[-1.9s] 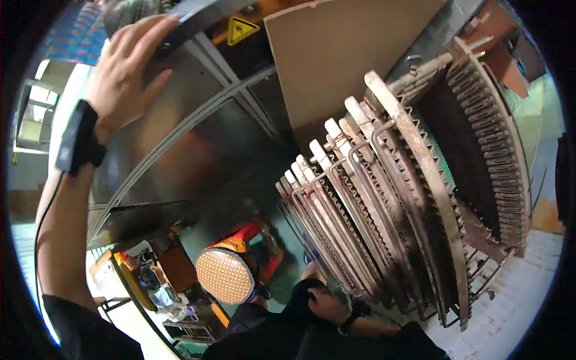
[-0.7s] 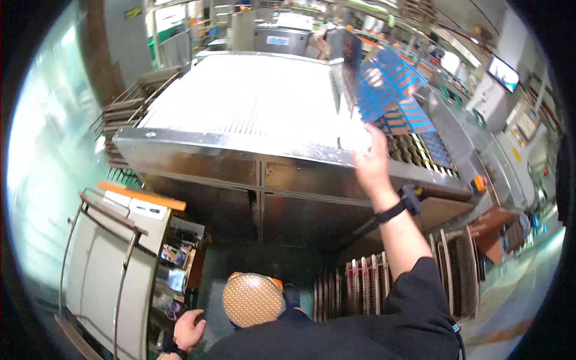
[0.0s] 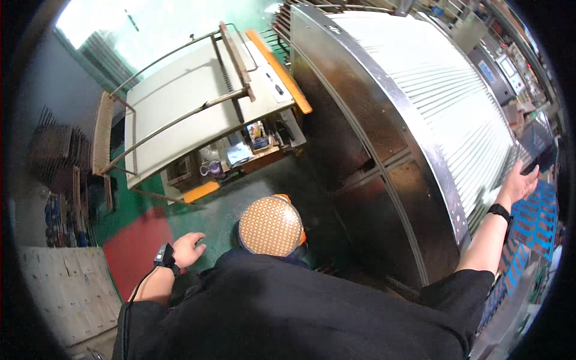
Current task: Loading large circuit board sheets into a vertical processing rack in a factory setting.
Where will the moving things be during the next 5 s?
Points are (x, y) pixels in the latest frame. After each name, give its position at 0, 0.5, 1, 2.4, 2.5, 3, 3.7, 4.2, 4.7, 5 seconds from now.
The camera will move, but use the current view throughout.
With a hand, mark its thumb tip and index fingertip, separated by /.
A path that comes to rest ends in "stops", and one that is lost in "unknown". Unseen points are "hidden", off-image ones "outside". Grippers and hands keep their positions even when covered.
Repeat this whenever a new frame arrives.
blue and copper circuit board sheets: (533, 148) (521, 148) hidden (139, 105) (136, 103) (106, 92) (122, 73) (149, 63) (127, 44) (122, 51)
left hand: (203, 247)/(202, 237) (199, 258)/(198, 247) (190, 186)/(194, 171) (78, 112)/(89, 101) (79, 110)/(90, 99) (72, 100)/(81, 91) (74, 97)/(81, 83) (85, 87)/(82, 78) (62, 91)/(66, 88) (65, 96)/(68, 86)

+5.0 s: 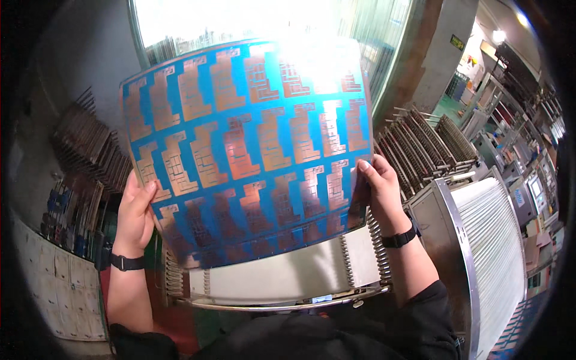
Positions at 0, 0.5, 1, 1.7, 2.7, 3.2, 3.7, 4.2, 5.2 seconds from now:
blue and copper circuit board sheets: (252, 148) (249, 168) (252, 163) (246, 171) (267, 119) (283, 142) (261, 156) (265, 162) (259, 142)
left hand: (151, 179)/(155, 156) (157, 198)/(161, 182) (157, 196)/(164, 182) (158, 186)/(185, 174) (156, 183)/(174, 176) (177, 175)/(191, 165) (160, 173)/(171, 158) (173, 179)/(181, 163) (163, 162)/(174, 154)
right hand: (362, 163)/(357, 161) (354, 170)/(348, 156) (325, 229)/(313, 192) (351, 190)/(338, 172) (341, 178)/(339, 163) (300, 220)/(299, 197) (385, 165)/(376, 155) (380, 180)/(375, 174) (379, 172)/(378, 162)

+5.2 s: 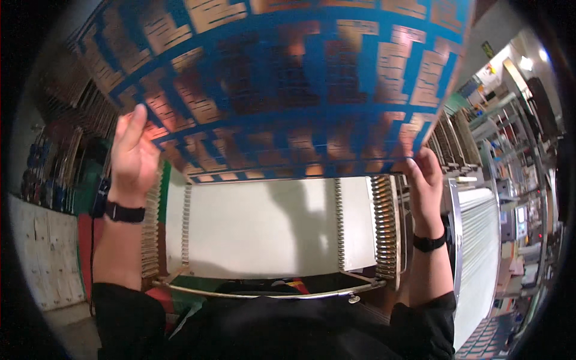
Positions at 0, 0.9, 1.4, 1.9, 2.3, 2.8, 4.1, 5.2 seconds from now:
blue and copper circuit board sheets: (279, 90) (264, 90) (269, 95) (234, 57) (249, 68) (245, 90) (260, 88) (250, 89)
slotted metal rack: (270, 220) (270, 220) (270, 220) (264, 209) (263, 211) (258, 212) (264, 217) (259, 215)
left hand: (138, 107)/(155, 95) (120, 128)/(132, 124) (123, 123)/(134, 119) (113, 77)/(126, 66) (138, 86)/(142, 71) (154, 98)/(157, 87) (147, 99)/(152, 87) (152, 97)/(155, 86)
right hand: (409, 160)/(410, 149) (368, 130)/(389, 119) (402, 142)/(399, 131) (401, 191)/(406, 185) (402, 190)/(404, 186) (400, 186)/(394, 182) (342, 131)/(347, 129) (345, 128)/(339, 124)

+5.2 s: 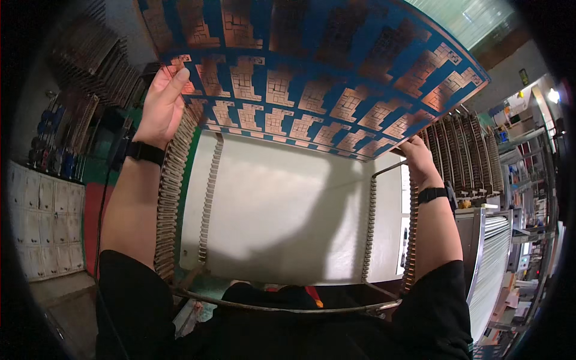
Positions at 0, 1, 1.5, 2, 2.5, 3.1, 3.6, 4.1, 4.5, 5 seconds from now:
blue and copper circuit board sheets: (306, 76) (308, 69) (297, 69) (289, 68) (311, 77) (306, 77) (308, 92) (295, 85) (312, 84) (317, 108)
slotted metal rack: (288, 216) (296, 216) (304, 222) (316, 228) (297, 226) (300, 227) (307, 204) stops
right hand: (394, 137)/(388, 131) (371, 303)/(373, 292) (358, 292)/(360, 292) (361, 299)/(371, 297) (374, 306)/(378, 313) (373, 315)/(381, 308) (449, 235)/(454, 228) (400, 193)/(409, 177) (417, 138)/(435, 113) (397, 179)/(425, 158)

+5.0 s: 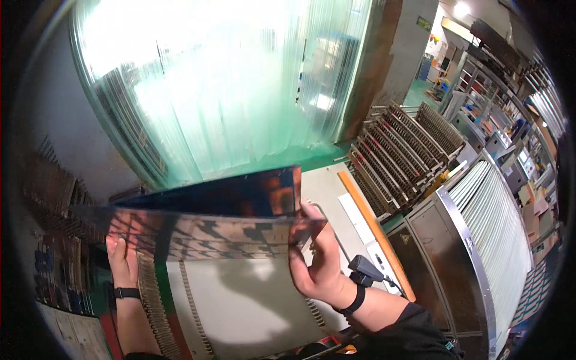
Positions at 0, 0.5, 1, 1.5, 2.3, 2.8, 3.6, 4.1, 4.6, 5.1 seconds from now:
blue and copper circuit board sheets: (212, 225) (207, 221) (205, 198) (204, 194) (202, 193) (185, 196) (205, 227) (211, 226) (211, 226) (225, 214)
slotted metal rack: (239, 292) (239, 292) (239, 292) (241, 298) (240, 299) (243, 301) (243, 301) (243, 301) (242, 301) (246, 268)
left hand: (122, 238)/(117, 219) (122, 240)/(117, 218) (117, 234)/(116, 218) (114, 232)/(116, 220) (109, 234)/(110, 219) (98, 237)/(97, 222) (107, 235)/(107, 215) (110, 226)/(88, 199) (146, 258)/(131, 240) (123, 262)/(102, 245)
right hand: (295, 251)/(300, 227) (297, 247)/(304, 221) (298, 198)/(312, 155) (294, 204)/(292, 202) (291, 199)/(287, 196) (316, 182)/(316, 169) (320, 194)/(320, 176) (355, 238)/(355, 222) (342, 256)/(335, 251) (353, 261)/(355, 247)

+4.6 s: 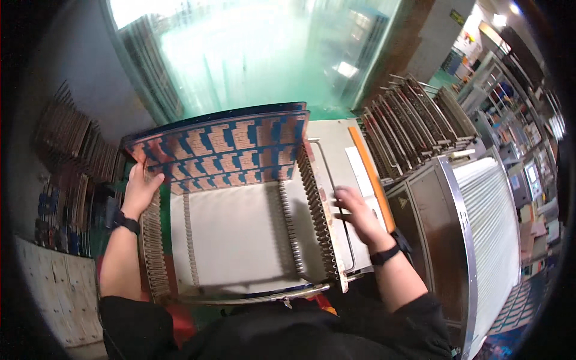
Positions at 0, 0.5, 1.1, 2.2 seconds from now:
blue and copper circuit board sheets: (225, 148) (240, 129) (244, 203) (230, 197)
slotted metal rack: (239, 229) (249, 191) (255, 210) (247, 232)
left hand: (155, 174)/(144, 158) (133, 170)/(117, 153) (139, 236)/(132, 227) (152, 240)/(139, 226)
right hand: (341, 193)/(336, 191) (352, 196)/(355, 185) (384, 86)/(398, 22) (300, 118)/(291, 108)

